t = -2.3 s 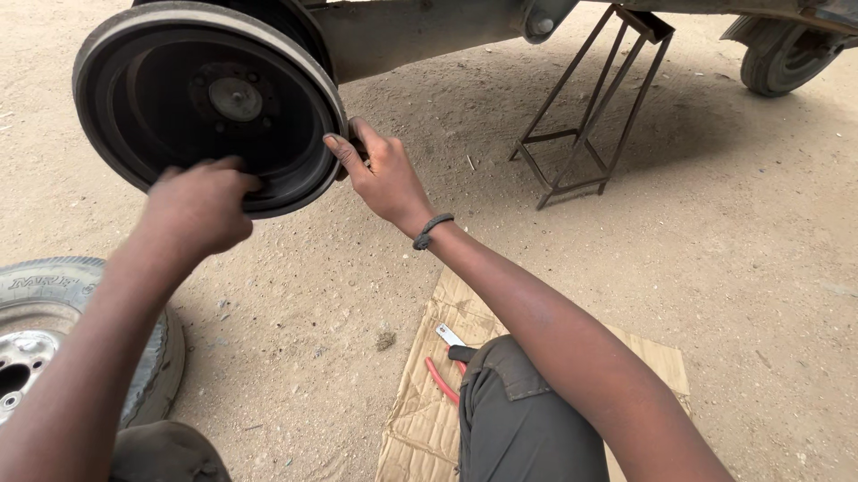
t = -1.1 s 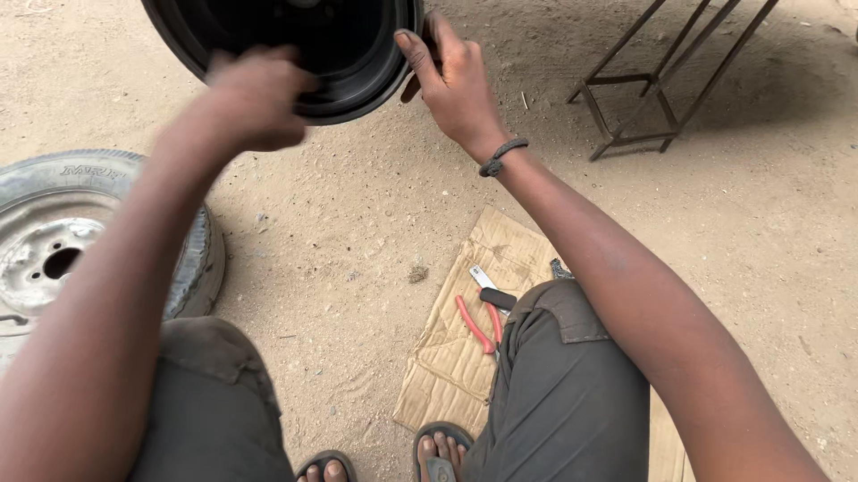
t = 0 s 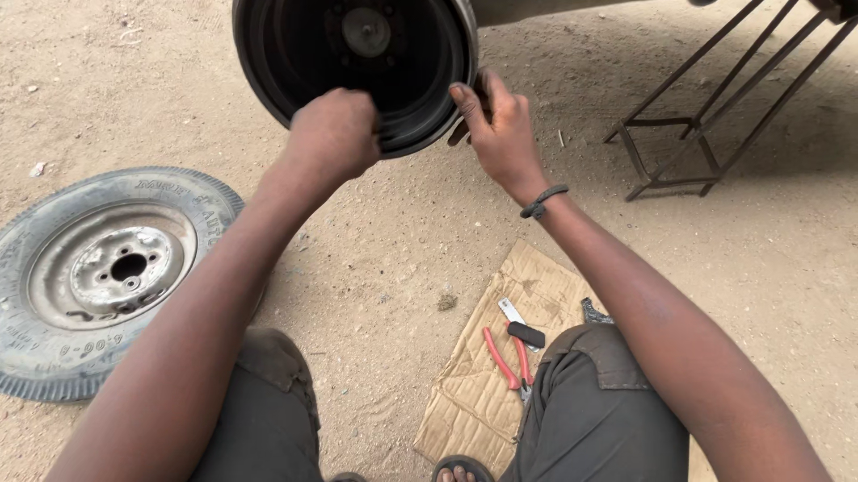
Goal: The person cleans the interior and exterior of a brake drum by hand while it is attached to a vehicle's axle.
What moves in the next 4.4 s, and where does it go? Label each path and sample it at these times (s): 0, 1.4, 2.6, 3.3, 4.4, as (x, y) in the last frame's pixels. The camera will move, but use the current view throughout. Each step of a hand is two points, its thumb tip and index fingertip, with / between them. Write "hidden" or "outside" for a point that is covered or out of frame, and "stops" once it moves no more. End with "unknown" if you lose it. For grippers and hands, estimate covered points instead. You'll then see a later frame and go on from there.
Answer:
black metal brake drum: (355, 47) (375, 51) (389, 60) (384, 57) (387, 52)
left hand: (355, 143)/(358, 151) (376, 148)/(380, 148) (368, 195)/(360, 154) (437, 192)/(435, 110) (427, 151)/(440, 114)
right hand: (455, 92)/(460, 101) (442, 126)/(445, 107) (479, 78)/(473, 104) (477, 71)/(481, 96) (475, 90)/(474, 137)

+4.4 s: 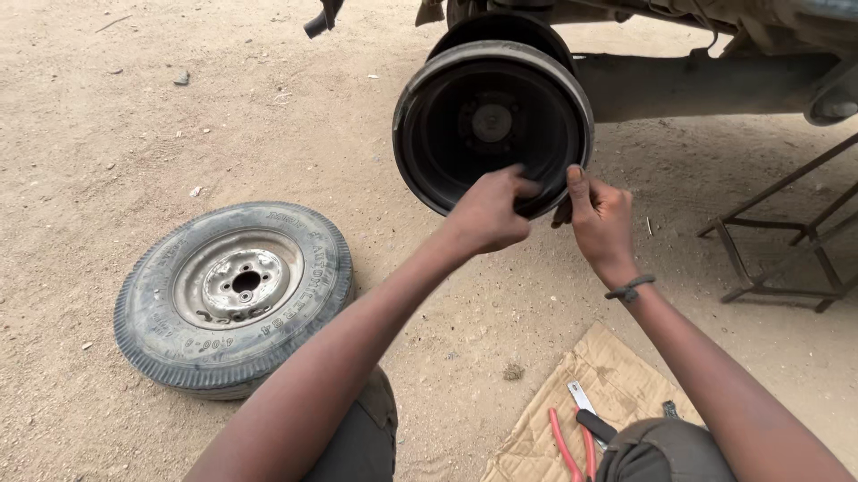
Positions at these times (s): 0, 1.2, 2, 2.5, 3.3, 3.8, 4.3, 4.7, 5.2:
black metal brake drum: (492, 131) (492, 140) (525, 142) (527, 138) (494, 132) (494, 132) (498, 145) (497, 122) (481, 130)
small dark piece of sandpaper: hidden (445, 259) (465, 368) (427, 287) (445, 193) (437, 188) (479, 187) (510, 186) (490, 196)
left hand: (513, 219)/(530, 187) (383, 114)/(397, 107) (429, 110)/(431, 100) (429, 109)/(427, 91) (409, 117)/(402, 103) (413, 120)/(402, 103) (440, 99)/(426, 59) (416, 97)/(423, 94) (417, 67)/(411, 88)
right hand: (570, 174)/(560, 212) (447, 245)/(445, 222) (496, 392)/(471, 365) (451, 302)/(445, 296) (429, 233)/(452, 198) (401, 251)/(444, 188) (399, 247)/(438, 207) (464, 236)/(493, 190) (445, 245)/(482, 196)

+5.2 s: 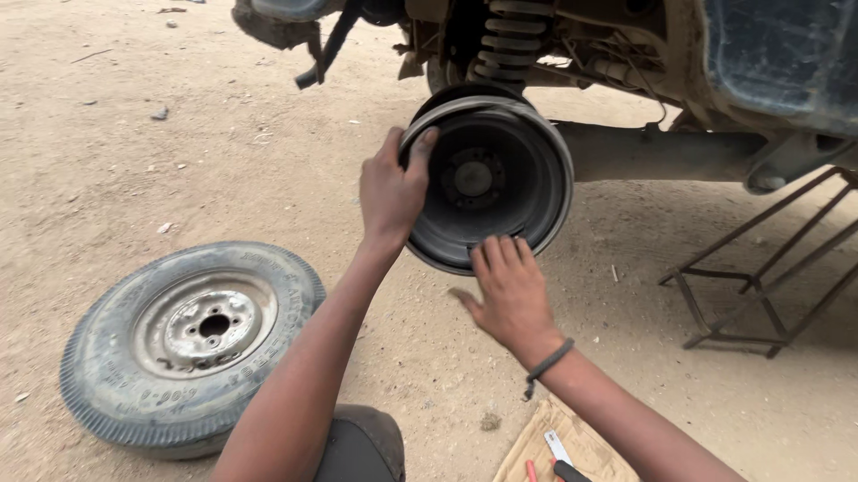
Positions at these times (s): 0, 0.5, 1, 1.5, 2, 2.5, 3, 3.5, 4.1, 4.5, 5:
black metal brake drum: (484, 185) (491, 189) (493, 180) (498, 191) (488, 188) (493, 186) (499, 193) (506, 184) (502, 184) (501, 182) (506, 190)
small dark piece of sandpaper: (491, 244) (509, 237) (506, 240) (503, 247) (530, 227) (534, 225) (537, 223) (541, 222) (515, 241) (513, 240) (485, 238)
left hand: (429, 129)/(420, 144) (496, 114)/(467, 104) (493, 113)/(469, 95) (553, 138)/(527, 107) (542, 134)/(521, 105) (554, 146)/(520, 114) (549, 140)/(532, 106) (541, 128)/(524, 98) (541, 137)/(506, 111) (549, 142)/(521, 111) (554, 146)/(531, 109)
right hand: (447, 289)/(482, 243) (473, 289)/(499, 238) (488, 302)/(495, 239) (470, 309)/(483, 248) (507, 295)/(500, 240) (497, 301)/(503, 246) (501, 289)/(517, 244) (498, 285)/(526, 248) (471, 291)/(505, 256) (478, 281)/(499, 244) (486, 272)/(513, 249)

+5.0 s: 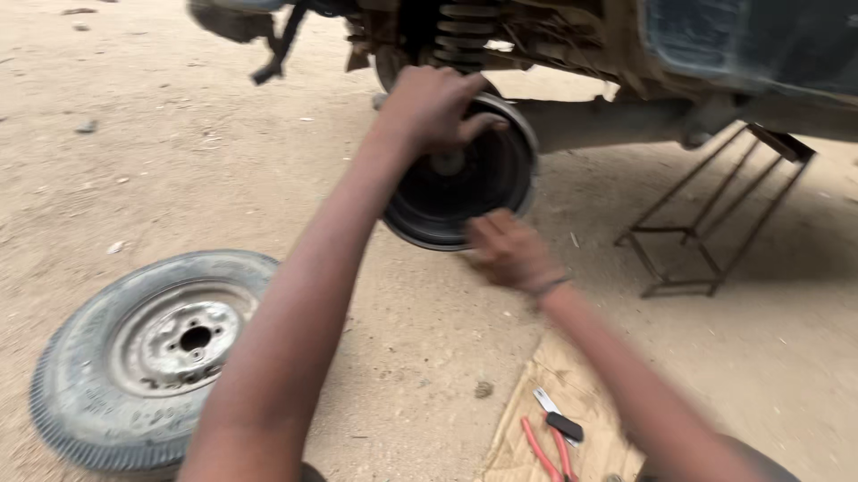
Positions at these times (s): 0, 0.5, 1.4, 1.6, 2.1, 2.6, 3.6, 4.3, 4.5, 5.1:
small dark piece of sandpaper: (445, 217) (416, 219) (430, 220) (433, 220) (421, 215) (443, 212) hidden hidden hidden hidden
right hand: (448, 251)/(470, 225) (387, 256)/(420, 215) (425, 269)/(453, 221) (416, 266)/(440, 221) (386, 241)/(422, 215) (397, 254)/(436, 219) (373, 245)/(416, 219) (415, 241)/(445, 223) (392, 246)/(432, 230) (380, 232)/(422, 217)

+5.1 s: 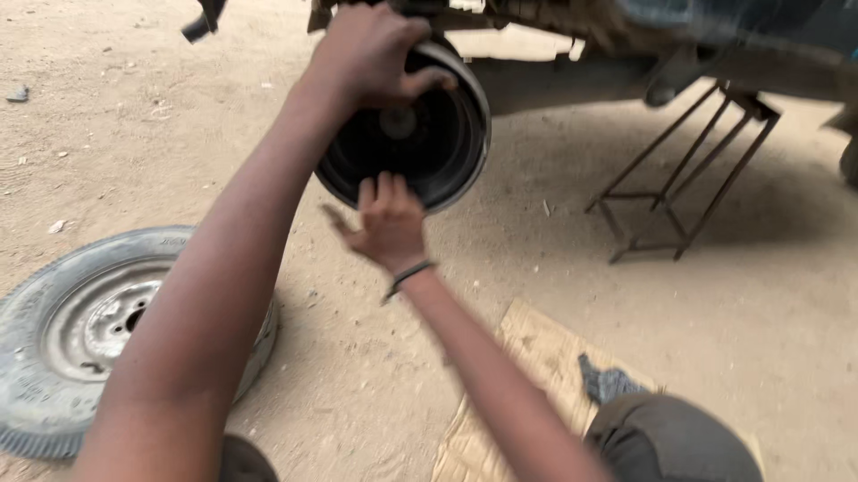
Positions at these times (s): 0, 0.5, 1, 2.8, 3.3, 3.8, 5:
left hand: (439, 87)/(406, 55) (443, 81)/(404, 55) (443, 86)/(407, 55) (444, 77)/(422, 42) (441, 74)/(420, 42) (450, 83)/(437, 40) (482, 132)/(469, 83)
right hand: (327, 213)/(374, 197) (353, 220)/(394, 200) (367, 240)/(404, 199) (417, 196)/(410, 195) (424, 186)/(413, 188) (424, 197)/(412, 195) (358, 241)/(399, 212)

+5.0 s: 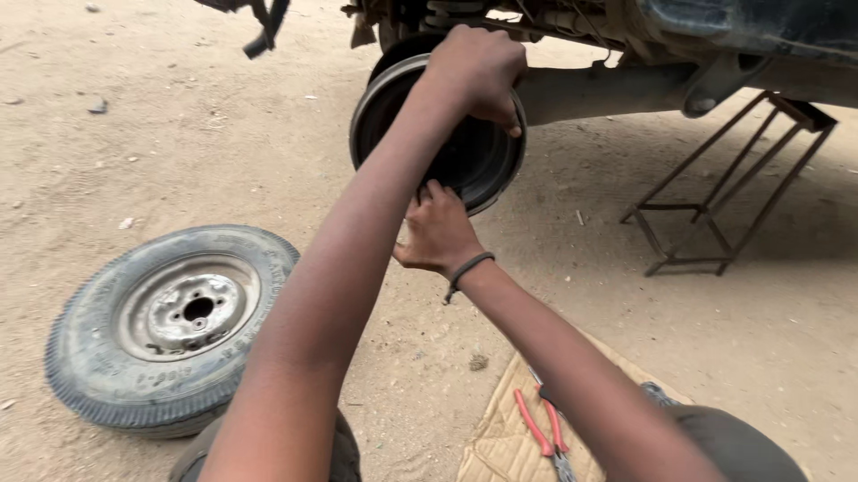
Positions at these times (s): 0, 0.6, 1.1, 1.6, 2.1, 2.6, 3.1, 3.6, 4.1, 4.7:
left hand: (511, 134)/(500, 88) (505, 135)/(484, 95) (507, 131)/(493, 87) (510, 127)/(496, 83) (511, 126)/(485, 87) (504, 126)/(476, 90) (506, 126)/(484, 82) (504, 121)/(487, 82) (486, 81)/(463, 58) (487, 84)/(454, 63)
right hand: (390, 238)/(429, 212) (378, 244)/(420, 206) (369, 206)/(392, 197) (363, 203)/(390, 204) (367, 204)/(393, 195) (346, 198)/(382, 191) (374, 194)/(403, 180) (374, 188)/(404, 170) (361, 229)/(409, 198) (373, 210)/(415, 193)

